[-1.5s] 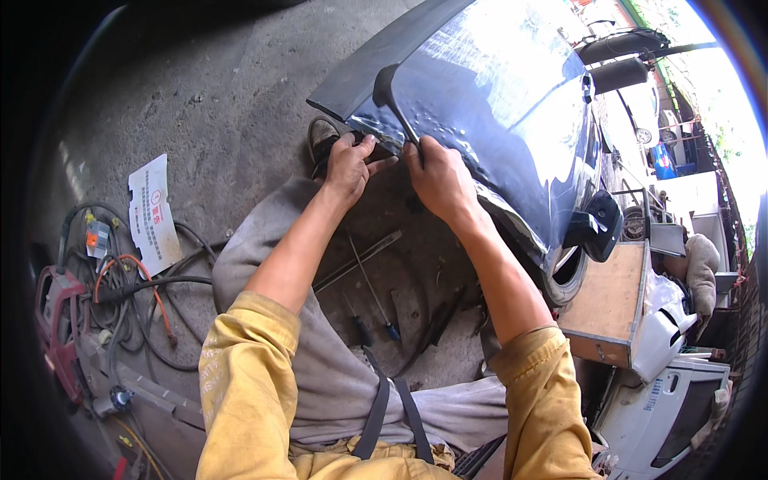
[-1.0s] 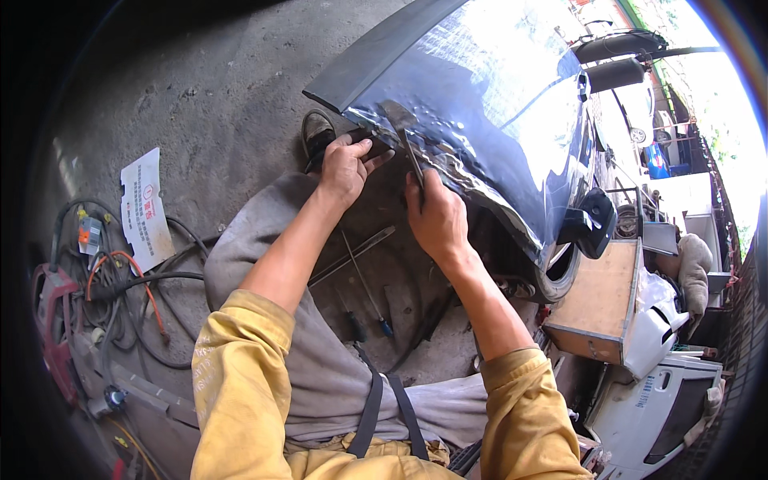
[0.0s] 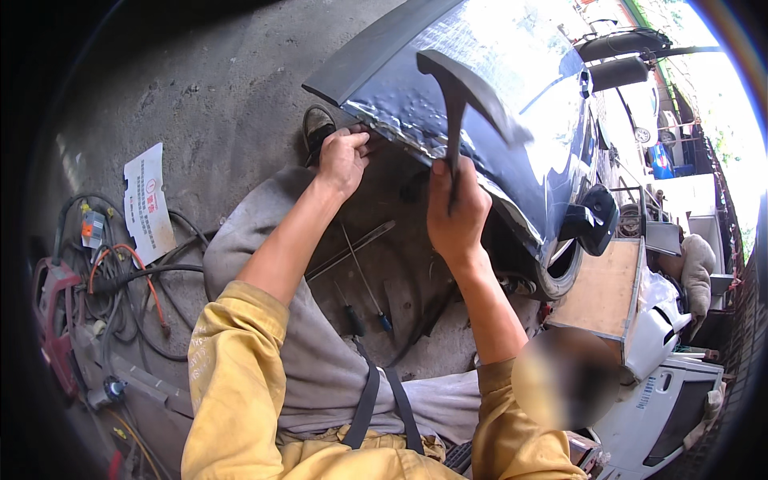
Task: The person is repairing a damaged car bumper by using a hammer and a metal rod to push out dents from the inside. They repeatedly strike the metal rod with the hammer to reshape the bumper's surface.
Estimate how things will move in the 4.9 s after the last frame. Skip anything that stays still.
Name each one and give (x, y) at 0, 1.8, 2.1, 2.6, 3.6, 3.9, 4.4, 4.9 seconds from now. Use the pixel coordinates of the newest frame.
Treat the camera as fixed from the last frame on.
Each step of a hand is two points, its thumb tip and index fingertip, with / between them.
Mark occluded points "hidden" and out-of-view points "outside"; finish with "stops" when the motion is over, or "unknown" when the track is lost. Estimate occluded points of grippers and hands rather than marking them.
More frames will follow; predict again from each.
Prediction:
steel body hammer with dark grip: (454, 134) (421, 314) (446, 193) (406, 140) (450, 302) (426, 316) stops
long screwdriver rod with blue handle: (365, 278) (365, 278) (365, 278) (365, 278) (365, 278) (360, 276) (397, 260) (430, 251)
left hand: (362, 136)/(369, 129) (328, 97)/(337, 107) (320, 95)/(332, 110) (325, 101)/(342, 113) (354, 93)/(361, 100) (360, 100)/(360, 103) (371, 102)/(383, 107) (375, 105)/(386, 115)
right hand: (429, 165)/(437, 173) (405, 326)/(405, 332) (409, 223)/(414, 223) (384, 175)/(393, 188) (423, 315)/(425, 313) (373, 310)/(376, 299) (399, 299)/(401, 297) (432, 295)/(430, 300)

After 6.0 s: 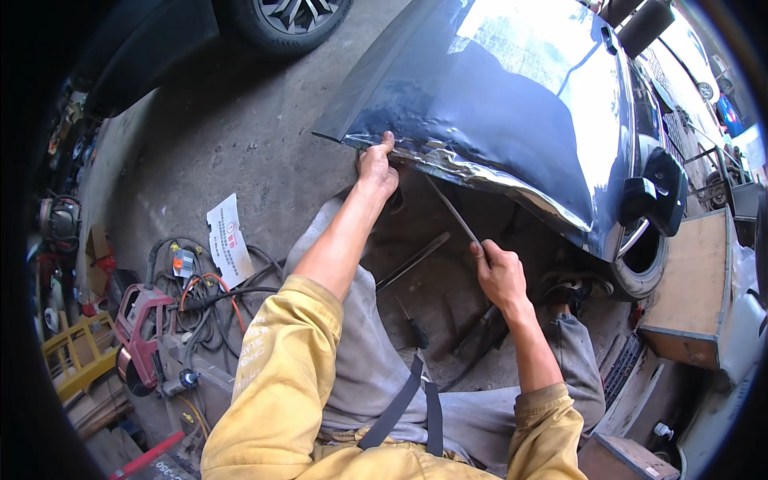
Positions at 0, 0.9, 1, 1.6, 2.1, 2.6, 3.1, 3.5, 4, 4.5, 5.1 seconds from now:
steel body hammer with dark grip: (480, 324) (480, 324) (480, 324) (480, 324) (482, 328) (494, 311) (564, 339) (418, 140) (419, 103) (448, 109) (504, 192)
long screwdriver rod with blue handle: (458, 220) (470, 232) (462, 220) (472, 225) (481, 235) (484, 233) (491, 227) (495, 223) (486, 224) (491, 221) (455, 239)
left hand: (385, 129)/(392, 133) (393, 145)/(407, 144) (386, 136)/(399, 138) (467, 199)/(476, 199) (471, 209)/(468, 202) (475, 214)/(477, 211) (490, 215)/(488, 217) (506, 193)/(501, 195) (496, 190)/(495, 196) (500, 196)/(504, 205) (461, 207)/(475, 234)
right hand: (474, 245)/(486, 257) (486, 247)/(495, 257) (477, 244)/(486, 253) (491, 236)/(497, 247) (487, 334)/(489, 342) (473, 324)/(473, 326) (510, 331)/(523, 320) (453, 173)/(471, 166) (437, 147)/(460, 151) (455, 158)/(479, 164) (492, 236)/(501, 240)

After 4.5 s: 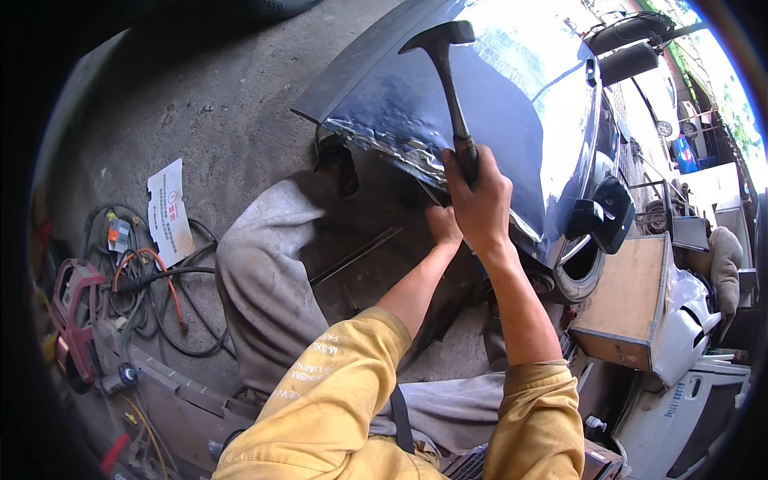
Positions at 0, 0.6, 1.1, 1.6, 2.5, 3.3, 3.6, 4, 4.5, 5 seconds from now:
steel body hammer with dark grip: (455, 110) (490, 200) (459, 199) (430, 107) (423, 115) (395, 119) (418, 135) (423, 130) (409, 121) (454, 154)
long screwdriver rod with blue handle: (449, 218) (418, 233) (413, 232) (420, 232) (429, 227) (425, 220) (423, 217) (430, 215) (428, 219) (435, 214)
left hand: (458, 195)/(460, 204) (424, 202)/(436, 230) (419, 204)/(424, 233) (423, 214)/(431, 225) (454, 217)/(447, 217) (454, 215)/(446, 214) (451, 211)/(446, 214) (454, 207)/(451, 213) (457, 205)/(457, 214) (445, 206)/(453, 219)
right hand: (445, 157)/(465, 167) (465, 236)/(471, 240) (443, 234)/(453, 231) (423, 161)/(440, 162) (419, 163)/(435, 163) (409, 167)/(432, 169) (420, 183)/(441, 189) (423, 176)/(443, 181) (411, 168)/(434, 173) (442, 199)/(455, 204)

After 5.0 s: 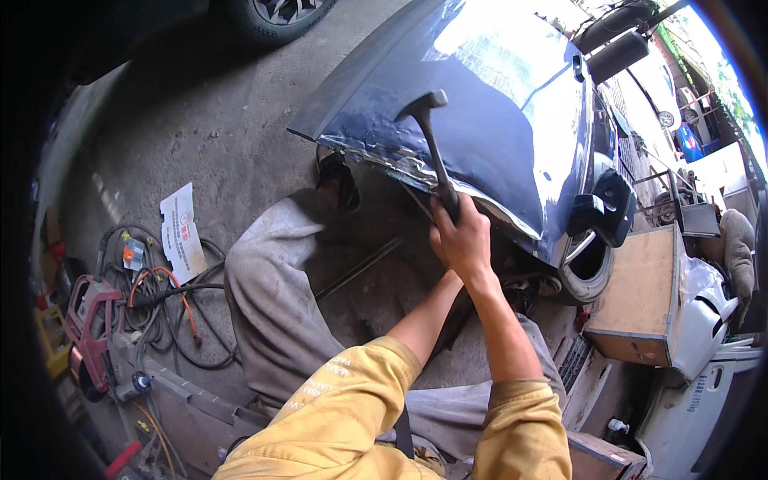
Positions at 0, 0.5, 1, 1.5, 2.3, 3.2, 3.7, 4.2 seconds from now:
steel body hammer with dark grip: (436, 158) (468, 232) (441, 223) (409, 135) (447, 176) (442, 231) (425, 243) (462, 246)
long screwdriver rod with blue handle: (434, 222) (400, 242) (396, 230) (405, 234) (403, 238) (393, 244) (401, 245) (402, 235)
left hand: (443, 213)/(452, 226) (398, 220)/(403, 243) (395, 192)/(401, 215) (402, 195)/(411, 209) (408, 221)/(414, 243) (402, 229)/(400, 247) (411, 232)/(407, 247) (416, 233)/(411, 248)
right hand: (434, 204)/(448, 209) (455, 268)/(462, 274) (434, 258)/(443, 261) (412, 172)/(430, 178) (437, 215)/(447, 221) (432, 258)/(442, 258) (424, 273)/(438, 264) (434, 267)/(446, 262)

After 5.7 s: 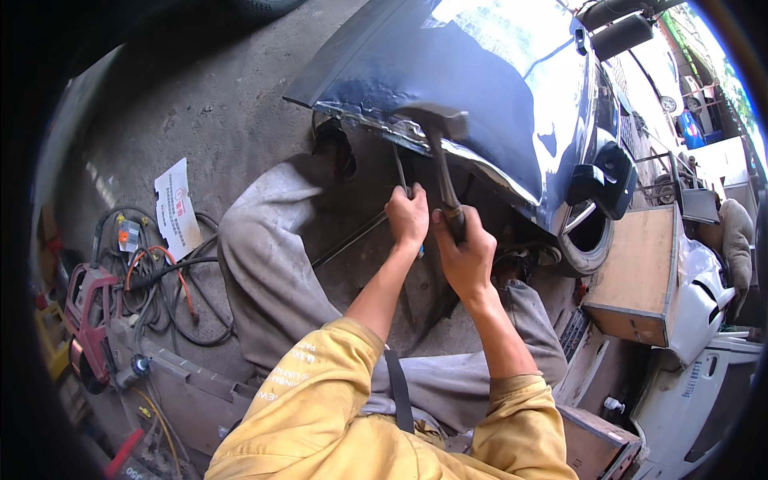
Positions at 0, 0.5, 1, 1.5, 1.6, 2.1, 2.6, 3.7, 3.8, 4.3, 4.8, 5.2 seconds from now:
steel body hammer with dark grip: (443, 175) (471, 198) (456, 190) (450, 171) (456, 194) (477, 272) (475, 286) (458, 301) (457, 300) (455, 300) (443, 303) (431, 293)
long screwdriver rod with blue handle: (406, 196) (409, 191) (408, 190) (400, 191) (412, 190) (409, 190) (434, 207) (417, 259) (410, 245) (406, 252) (385, 233) (382, 213)
left hand: (419, 180)/(414, 198) (414, 175)/(414, 196) (414, 173)/(411, 193) (415, 185)/(411, 196) (424, 180)/(420, 192) (424, 179)/(420, 188) (437, 194)/(445, 212) (418, 245)/(419, 269) (418, 252)/(416, 278) (408, 256)/(401, 286) (384, 242)/(382, 274) (380, 219)/(380, 248)
right hand: (442, 216)/(456, 216) (452, 234)/(460, 245) (448, 229)/(459, 233) (441, 217)/(456, 219) (444, 219)/(458, 221) (455, 290)/(455, 297) (456, 298)/(450, 310) (450, 298)/(440, 307) (449, 298)/(440, 307) (444, 299)/(437, 309) (434, 298)/(429, 309) (421, 296)/(418, 309)

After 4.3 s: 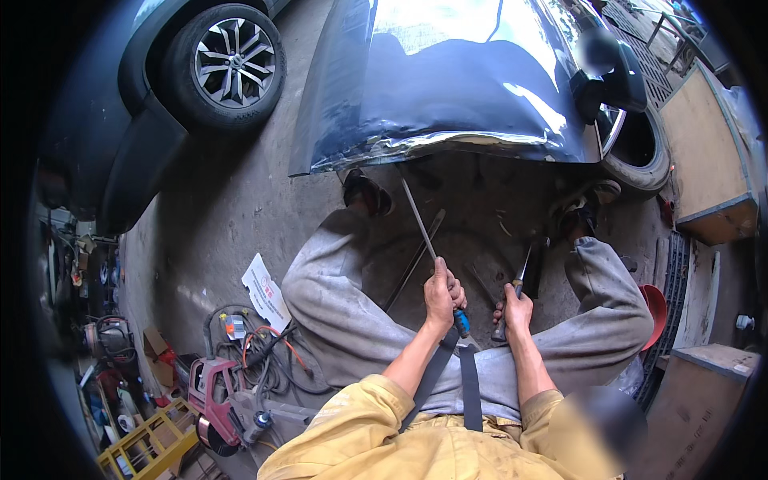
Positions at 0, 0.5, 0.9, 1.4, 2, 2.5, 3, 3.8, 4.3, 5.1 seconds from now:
steel body hammer with dark grip: (520, 281) (508, 288) (493, 283) (490, 276) (478, 273) (481, 273) (484, 286) (462, 293) stops
long screwdriver rod with blue handle: (434, 257) (411, 248) (413, 231) (403, 236) (411, 233) (427, 227) (427, 226) (459, 209) (455, 203) (462, 203)
left hand: (436, 260)/(445, 289) (410, 256)/(425, 284) (411, 237)/(427, 262) (403, 247)/(415, 271) (410, 239)/(422, 264) (425, 231)/(439, 249) (425, 232)/(443, 254) (347, 154)/(367, 154) stops
right hand: (509, 284)/(506, 296) (499, 287)/(500, 298) (486, 289)/(489, 303) (482, 282)/(486, 295) (471, 283)/(476, 296) (475, 287)/(481, 302) (481, 294)/(497, 292) (481, 231)/(496, 236) (475, 219)/(485, 218) (484, 225)/(503, 232)

